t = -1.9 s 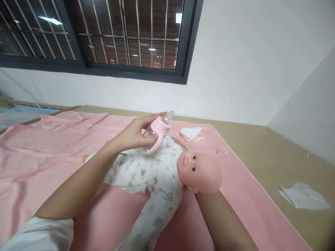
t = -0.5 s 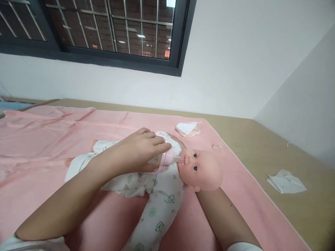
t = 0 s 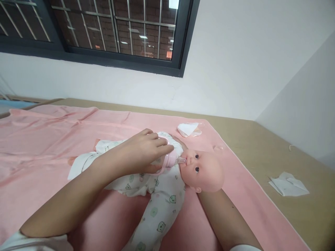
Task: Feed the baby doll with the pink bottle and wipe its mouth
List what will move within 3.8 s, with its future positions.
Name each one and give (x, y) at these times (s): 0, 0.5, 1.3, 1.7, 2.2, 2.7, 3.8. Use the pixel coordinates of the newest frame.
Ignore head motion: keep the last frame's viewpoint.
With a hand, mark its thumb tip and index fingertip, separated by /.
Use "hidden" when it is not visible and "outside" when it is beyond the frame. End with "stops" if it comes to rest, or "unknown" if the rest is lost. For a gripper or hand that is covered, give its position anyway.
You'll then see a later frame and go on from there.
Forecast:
pink baby bottle: (166, 160) (167, 160) (167, 160) (167, 159) (166, 156) (167, 157) (147, 127)
baby doll in white pajamas: (157, 176) (158, 177) (158, 177) (158, 177) (158, 176) (158, 176) (155, 168)
left hand: (159, 158)/(167, 152) (159, 158)/(166, 153) (159, 158)/(166, 153) (160, 158)/(166, 152) (160, 157)/(166, 148) (161, 158)/(167, 148) (148, 134)/(155, 114)

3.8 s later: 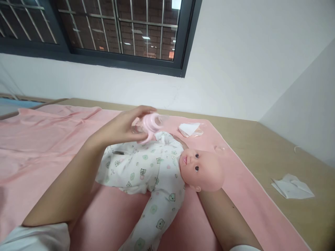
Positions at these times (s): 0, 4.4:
pink baby bottle: (148, 126) (131, 124)
baby doll in white pajamas: (156, 167) (163, 175)
left hand: (148, 133)/(156, 114) (216, 149)/(201, 155)
right hand: (165, 164)/(164, 151) (200, 133)/(199, 132)

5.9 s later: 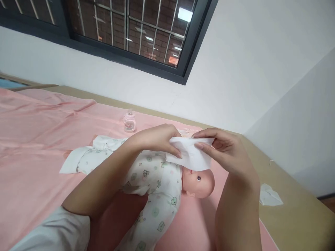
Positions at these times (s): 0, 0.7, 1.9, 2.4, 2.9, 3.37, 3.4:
white tissue: (191, 153) (189, 147) (183, 175) (183, 174) (182, 169) (184, 166) (184, 166)
left hand: (182, 157)/(175, 152) (197, 142)/(189, 141) (187, 171)/(182, 165) (184, 168)/(179, 162) (180, 163)/(180, 159) (180, 161)/(180, 156) (180, 161)/(180, 157)
right hand: (197, 143)/(192, 136) (202, 139)/(205, 112) (190, 149)/(189, 146) stops

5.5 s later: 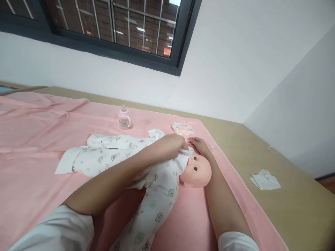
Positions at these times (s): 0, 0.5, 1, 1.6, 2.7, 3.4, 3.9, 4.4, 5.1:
white tissue: hidden (180, 154) (179, 158) (179, 164) (180, 163) (179, 164) (180, 159) (181, 157) hidden

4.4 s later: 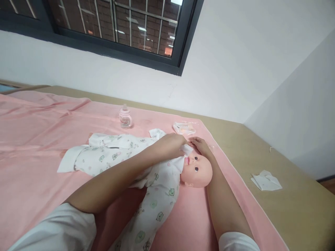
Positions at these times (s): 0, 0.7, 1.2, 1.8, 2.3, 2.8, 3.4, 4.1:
white tissue: (182, 157) hidden hidden (184, 156) (182, 155) (182, 137) (173, 129) (199, 133)
right hand: (191, 140)/(189, 139) (190, 140)/(190, 139) (191, 140)/(189, 138) (190, 140)/(189, 138) (190, 140)/(189, 138) (195, 127)/(194, 122) (177, 131)/(178, 126) (205, 128)/(207, 126)

